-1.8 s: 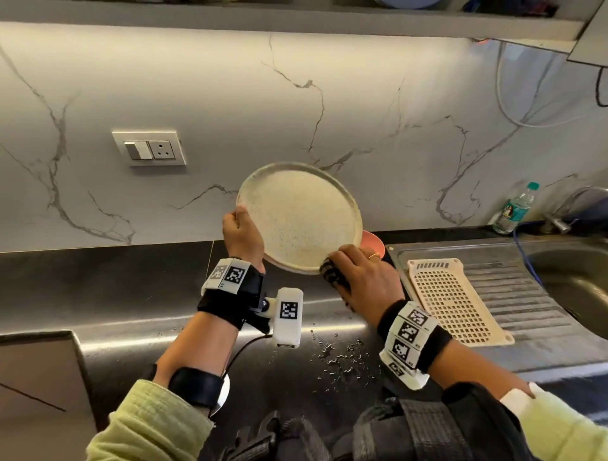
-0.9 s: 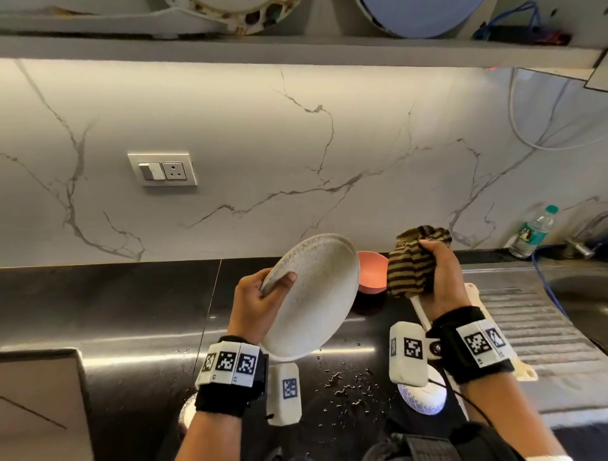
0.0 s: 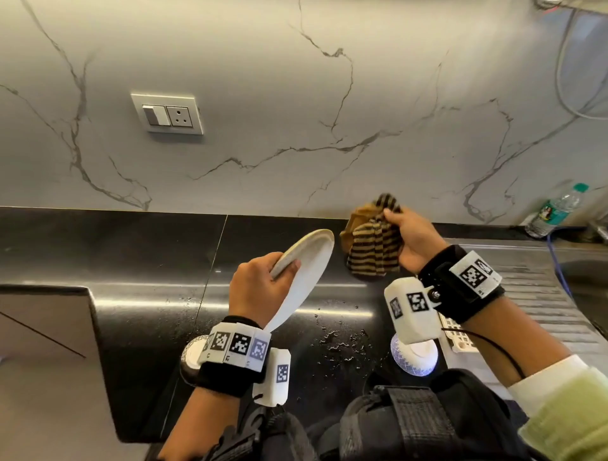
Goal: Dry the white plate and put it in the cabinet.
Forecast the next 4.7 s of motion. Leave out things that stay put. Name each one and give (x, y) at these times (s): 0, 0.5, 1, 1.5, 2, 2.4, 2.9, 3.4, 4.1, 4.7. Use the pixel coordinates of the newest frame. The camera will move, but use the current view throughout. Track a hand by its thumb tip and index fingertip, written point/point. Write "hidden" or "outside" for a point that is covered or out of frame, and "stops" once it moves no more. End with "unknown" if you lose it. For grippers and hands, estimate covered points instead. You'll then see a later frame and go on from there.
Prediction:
white speckled plate: (302, 278) (307, 294) (322, 285) (327, 259) (316, 241) (321, 248) (333, 247) (303, 238) (301, 228) (296, 225)
yellow and black striped cloth: (371, 240) (312, 260) (324, 244) (359, 222) (308, 242) (339, 216) (289, 222) (333, 244) (366, 267) (374, 234)
left hand: (298, 260)/(293, 268) (302, 257)/(295, 270) (320, 238)/(301, 260) (315, 235)/(298, 265) (279, 218)/(281, 232) (280, 206)/(276, 256) (269, 211)/(291, 224) (245, 207)/(264, 220) (270, 190)/(251, 226) (230, 216)/(245, 234)
right hand: (380, 209)/(366, 204) (308, 225)/(293, 209) (320, 200)/(316, 198) (377, 196)/(371, 181) (312, 287)/(309, 249) (341, 210)/(362, 176) (288, 277)/(283, 228) (349, 275)/(341, 240) (346, 244)/(350, 213) (356, 229)/(351, 212)

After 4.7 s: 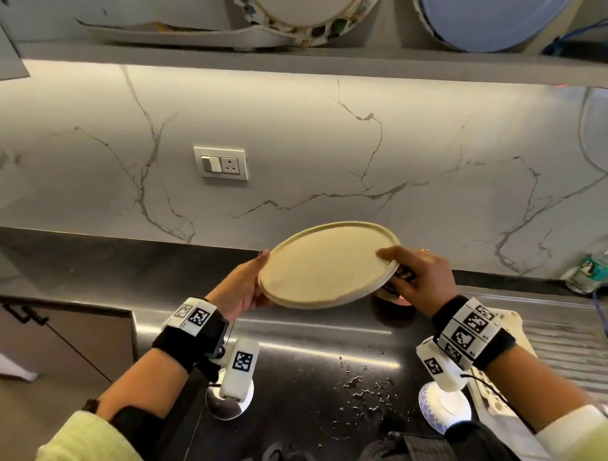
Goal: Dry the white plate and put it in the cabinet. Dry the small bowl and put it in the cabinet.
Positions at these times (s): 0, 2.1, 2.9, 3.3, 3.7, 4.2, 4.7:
white speckled plate: (329, 264) hidden outside hidden hidden hidden hidden
yellow and black striped cloth: (401, 277) hidden hidden (382, 299) (428, 395) outside (435, 430)
small white bowl with blue pattern: (445, 407) (445, 407) (445, 407) (445, 407) (445, 407) (445, 407) (426, 373)

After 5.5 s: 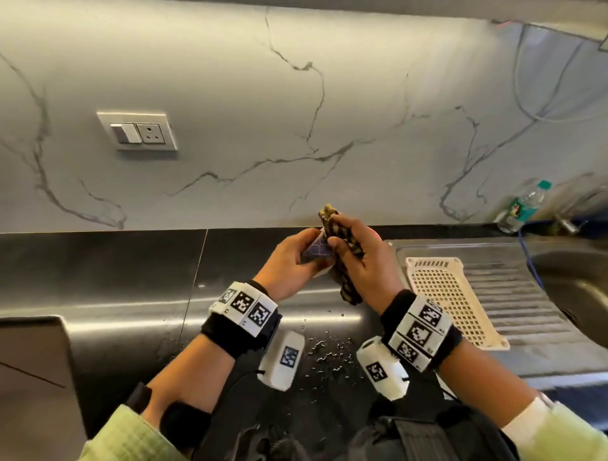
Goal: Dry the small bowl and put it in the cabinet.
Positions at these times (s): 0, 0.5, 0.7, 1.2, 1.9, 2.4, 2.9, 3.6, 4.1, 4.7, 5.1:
yellow and black striped cloth: (342, 252) (335, 249) (355, 270) (332, 266) (307, 265) (328, 235) (300, 235) (293, 244) (336, 244) (355, 228) (325, 246)
small white bowl with blue pattern: (318, 249) (327, 256) (329, 243) (284, 241) (291, 240) (307, 264) (296, 246) (288, 236) (282, 237) (308, 251) (316, 243)
left hand: (338, 259)/(336, 246) (326, 275)/(336, 268) (317, 265)/(327, 262) (283, 239)/(293, 220) (296, 230)/(316, 235) (304, 237)/(331, 254) (292, 222)/(322, 239) (292, 216)/(312, 230) (285, 220)/(302, 219) (315, 224)/(329, 250) (315, 207)/(337, 242)
right hand: (336, 239)/(331, 220) (344, 245)/(342, 242) (339, 285)/(334, 254) (323, 269)/(310, 230) (314, 285)/(275, 255) (336, 265)/(307, 250) (316, 274)/(285, 250) (305, 274)/(286, 252) (339, 250)/(315, 232) (335, 254)/(313, 248) (334, 263)/(323, 256)

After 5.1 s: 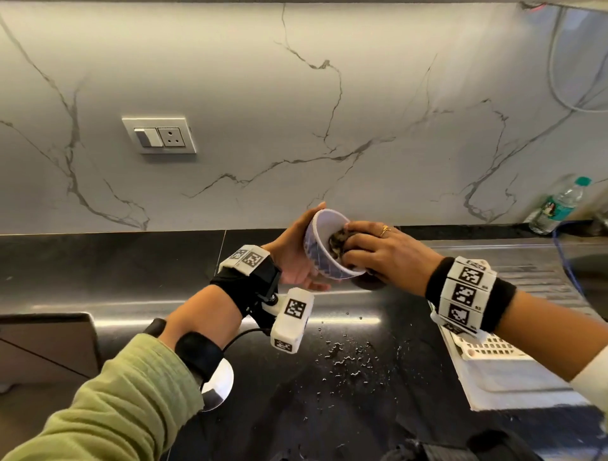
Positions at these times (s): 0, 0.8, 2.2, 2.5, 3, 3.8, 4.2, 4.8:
yellow and black striped cloth: (342, 247) (328, 172) (392, 227) (375, 246) (408, 239) (369, 172) (380, 237) (400, 252)
small white bowl with blue pattern: (333, 244) (333, 235) (364, 200) (361, 187) (372, 220) (368, 219) (364, 210) (369, 199)
left hand: (332, 208)/(355, 243) (314, 173)/(333, 200) (372, 145)/(355, 186) (330, 147)/(352, 174) (379, 182)/(379, 201) (348, 176)/(369, 178) (371, 162)/(373, 187) (387, 232)/(368, 227)
right hand: (352, 265)/(341, 258) (328, 214)/(321, 180) (381, 147)/(374, 171) (381, 177)/(360, 194) (372, 160)/(374, 190) (384, 185)/(368, 180) (380, 164)/(364, 163) (382, 208)/(369, 229)

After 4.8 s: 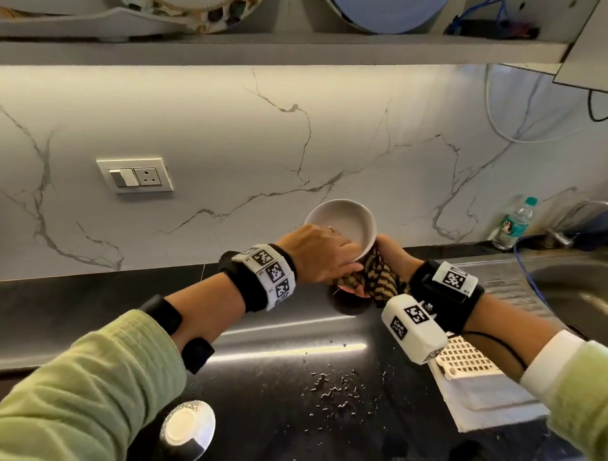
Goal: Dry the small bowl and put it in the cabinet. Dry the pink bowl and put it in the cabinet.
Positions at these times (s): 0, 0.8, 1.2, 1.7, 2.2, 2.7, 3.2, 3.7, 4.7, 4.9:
yellow and black striped cloth: (372, 278) (410, 229) (435, 204) (483, 121) (512, 109) (524, 164) (455, 264) (369, 295) (338, 316) (344, 315)
small white bowl with blue pattern: (340, 229) (352, 178) (384, 137) (392, 32) (411, 4) (416, 16) (421, 11) hidden hidden hidden
pink bowl: (351, 285) (351, 285) (351, 285) (351, 285) (351, 285) (351, 285) (351, 285) (351, 285) (307, 274) (295, 272)
left hand: (358, 260)/(341, 256) (326, 139)/(343, 149) (399, 165)/(363, 81) (406, 81)/outside (442, 10)/outside (423, 28)/outside (352, 218)/(331, 201) (328, 313)/(318, 304) (295, 265)/(313, 267) (283, 265)/(296, 263)
right hand: (353, 237)/(341, 258) (392, 185)/(369, 198) (422, 144)/(390, 146) (451, 43)/(446, 23) (480, 33)/(480, 7) (495, 109)/(479, 107) (423, 223)/(418, 228) (361, 298)/(358, 272) (323, 309)/(314, 300) (328, 326)/(322, 299)

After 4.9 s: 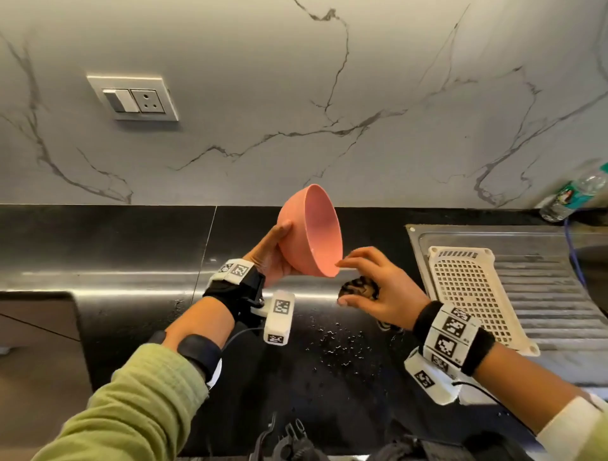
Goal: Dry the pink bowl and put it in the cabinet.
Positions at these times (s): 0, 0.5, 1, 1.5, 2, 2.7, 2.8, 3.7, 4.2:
yellow and black striped cloth: (361, 290) (397, 281) (319, 234) (305, 257) (326, 250) (332, 277) (332, 276) (339, 285) (354, 251)
pink bowl: (311, 231) (296, 246) (308, 259) (305, 251) (332, 232) (325, 257) (328, 261) (332, 261) (330, 243)
left hand: (297, 230)/(313, 222) (303, 248)/(298, 224) (275, 247)/(313, 245) (274, 232)/(320, 237) (294, 228)/(296, 199) (319, 301)/(304, 230) (326, 309)/(312, 236) (328, 312)/(308, 232) (328, 290)/(306, 213)
right hand: (342, 300)/(339, 269) (389, 247)/(379, 266) (316, 220)/(303, 208) (312, 306)/(304, 230) (347, 290)/(327, 270) (361, 301)/(325, 264) (343, 291)/(328, 252) (350, 288)/(315, 275) (376, 296)/(343, 259)

